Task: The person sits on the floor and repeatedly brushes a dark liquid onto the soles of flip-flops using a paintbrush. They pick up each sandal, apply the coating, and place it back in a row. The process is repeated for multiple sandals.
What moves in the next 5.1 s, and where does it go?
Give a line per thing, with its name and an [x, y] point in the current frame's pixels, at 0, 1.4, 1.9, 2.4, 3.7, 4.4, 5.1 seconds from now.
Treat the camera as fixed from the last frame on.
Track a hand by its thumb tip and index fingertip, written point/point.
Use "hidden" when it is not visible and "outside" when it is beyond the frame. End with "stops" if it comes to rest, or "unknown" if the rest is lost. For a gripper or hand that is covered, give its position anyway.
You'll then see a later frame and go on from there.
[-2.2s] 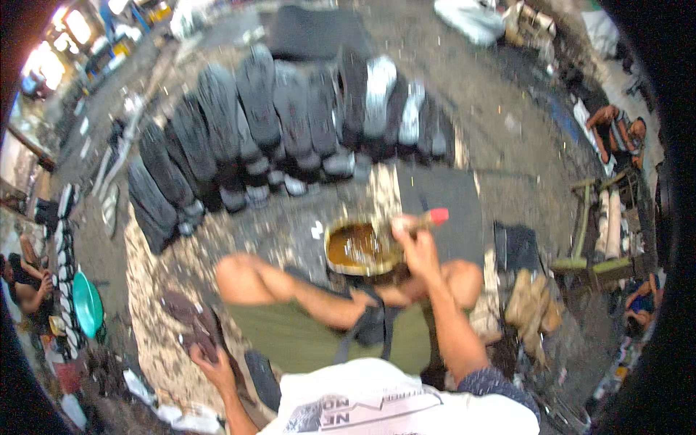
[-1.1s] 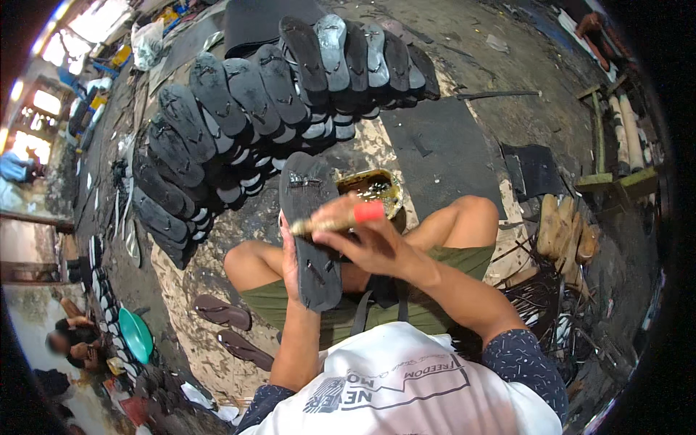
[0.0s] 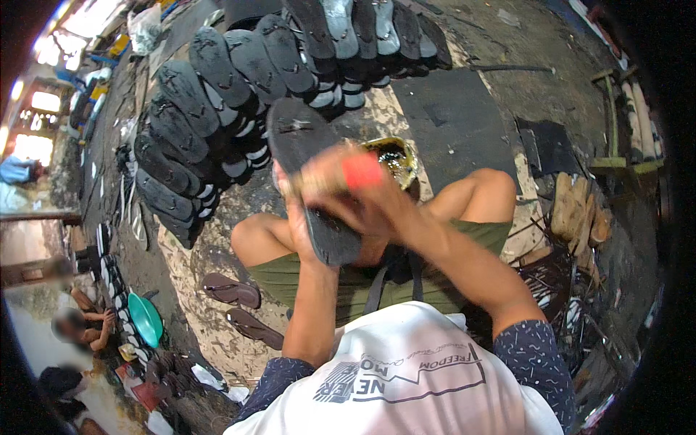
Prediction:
paintbrush with red-tipped handle: [335, 177] [346, 258] [354, 170] [340, 223] [325, 181] [461, 94] [457, 118]
dark brown flip-flop: [313, 182] [283, 174] [261, 175] [237, 167] [213, 169] [220, 269] [260, 56]
left hand: [275, 180]/[280, 149] [258, 163]/[279, 144] [235, 174]/[236, 153] [230, 175]/[221, 153] [220, 178]/[215, 155] [203, 279]/[215, 260] [253, 104]/[249, 98]
right hand: [315, 202]/[311, 183] [329, 249]/[308, 235] [334, 205]/[334, 182] [323, 218]/[314, 199] [307, 208]/[301, 192] [450, 102]/[452, 97] [443, 115]/[451, 115]

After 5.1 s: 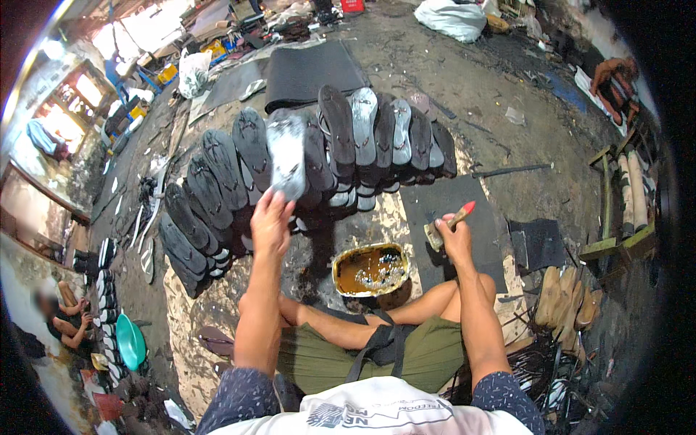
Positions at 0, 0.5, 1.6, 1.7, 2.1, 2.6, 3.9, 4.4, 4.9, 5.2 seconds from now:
paintbrush with red-tipped handle: [449, 223] [447, 219] [403, 237] [429, 247] [343, 232] [386, 220] [335, 341] [336, 322] [318, 221] [317, 309]
dark brown flip-flop: [286, 154] [250, 153] stops
dark brown flip-flop: [217, 340] [217, 340] [234, 315] [224, 309] [318, 301] [314, 296] [291, 267] [288, 263] [294, 291] [276, 275]
left hand: [274, 197]/[270, 189] [229, 245]/[236, 249] [246, 333]/[233, 319] [236, 329]/[226, 313] [285, 293]/[301, 267] [281, 307]/[290, 275] [265, 266]/[290, 256] [262, 277]/[295, 268] [282, 300]/[301, 289] [258, 285]/[281, 274]
right hand: [437, 221]/[444, 220] [440, 216]/[441, 220] [402, 251]/[401, 237] [434, 247]/[432, 234] [334, 252]/[336, 236] [368, 231]/[365, 223] [322, 338]/[313, 327] [319, 339]/[311, 324] [312, 238]/[305, 226] [304, 323]/[294, 312]

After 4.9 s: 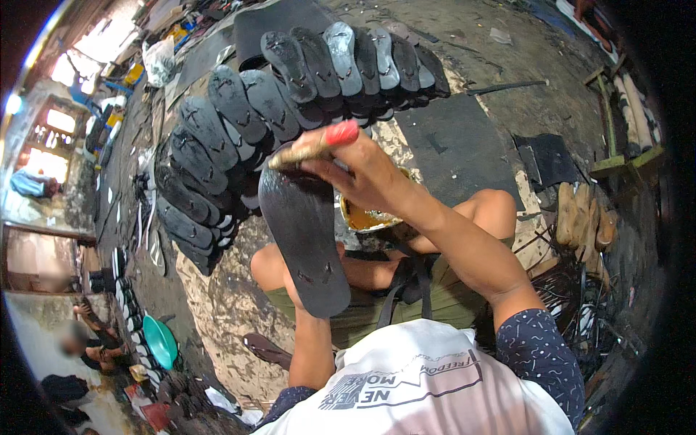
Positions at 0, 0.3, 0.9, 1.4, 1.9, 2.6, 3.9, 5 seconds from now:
paintbrush with red-tipped handle: [313, 146] [331, 246] [430, 124] [488, 136] [510, 152] [379, 180] [372, 161] [316, 273]
dark brown flip-flop: [303, 234] [282, 221] [238, 309] [226, 146] [273, 96] stops
dark brown flip-flop: [268, 351] [268, 351] [268, 351] [268, 351] [268, 351] [249, 337] [323, 239] [248, 222]
left hand: [293, 247]/[312, 232] [265, 238]/[287, 220] [230, 329]/[240, 311] [240, 206]/[235, 191] [247, 201]/[254, 194] [249, 339]/[246, 333] [290, 259]/[290, 226] [226, 239]/[247, 208]
right hand: [310, 166]/[300, 154] [320, 266]/[306, 255] [423, 128]/[418, 124] [482, 136]/[477, 132] [513, 154]/[507, 149] [383, 189]/[385, 178] [360, 174]/[359, 159] [317, 279]/[300, 266]

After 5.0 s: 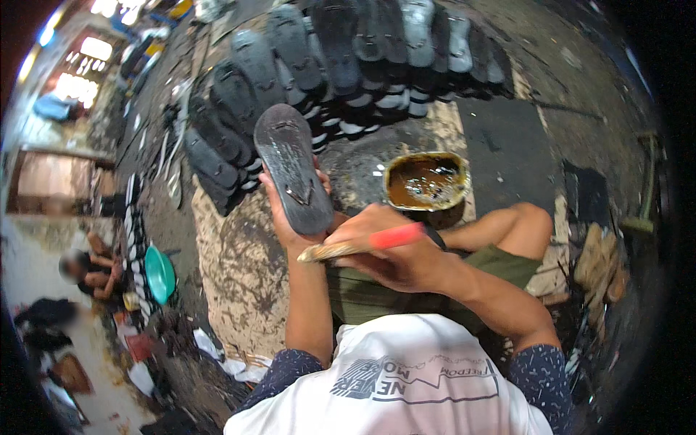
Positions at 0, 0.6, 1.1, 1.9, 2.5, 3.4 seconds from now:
paintbrush with red-tipped handle: [359, 244] [506, 134] [550, 163] [484, 127] [447, 151] [374, 180]
dark brown flip-flop: [293, 170] [251, 266] [259, 55] [266, 52] stops
dark brown flip-flop: [320, 326] [320, 326] [320, 326] [320, 326] [295, 270] [346, 217]
left hand: [259, 182]/[289, 154] [256, 288]/[260, 281] [273, 87]/[263, 81] [340, 324]/[309, 318] [305, 302]/[285, 275] [308, 217]/[324, 188]
right hand: [358, 250]/[345, 232] [490, 137]/[485, 130] [541, 161]/[533, 156] [471, 127]/[481, 142] [436, 165]/[436, 155] [350, 207]/[345, 188]

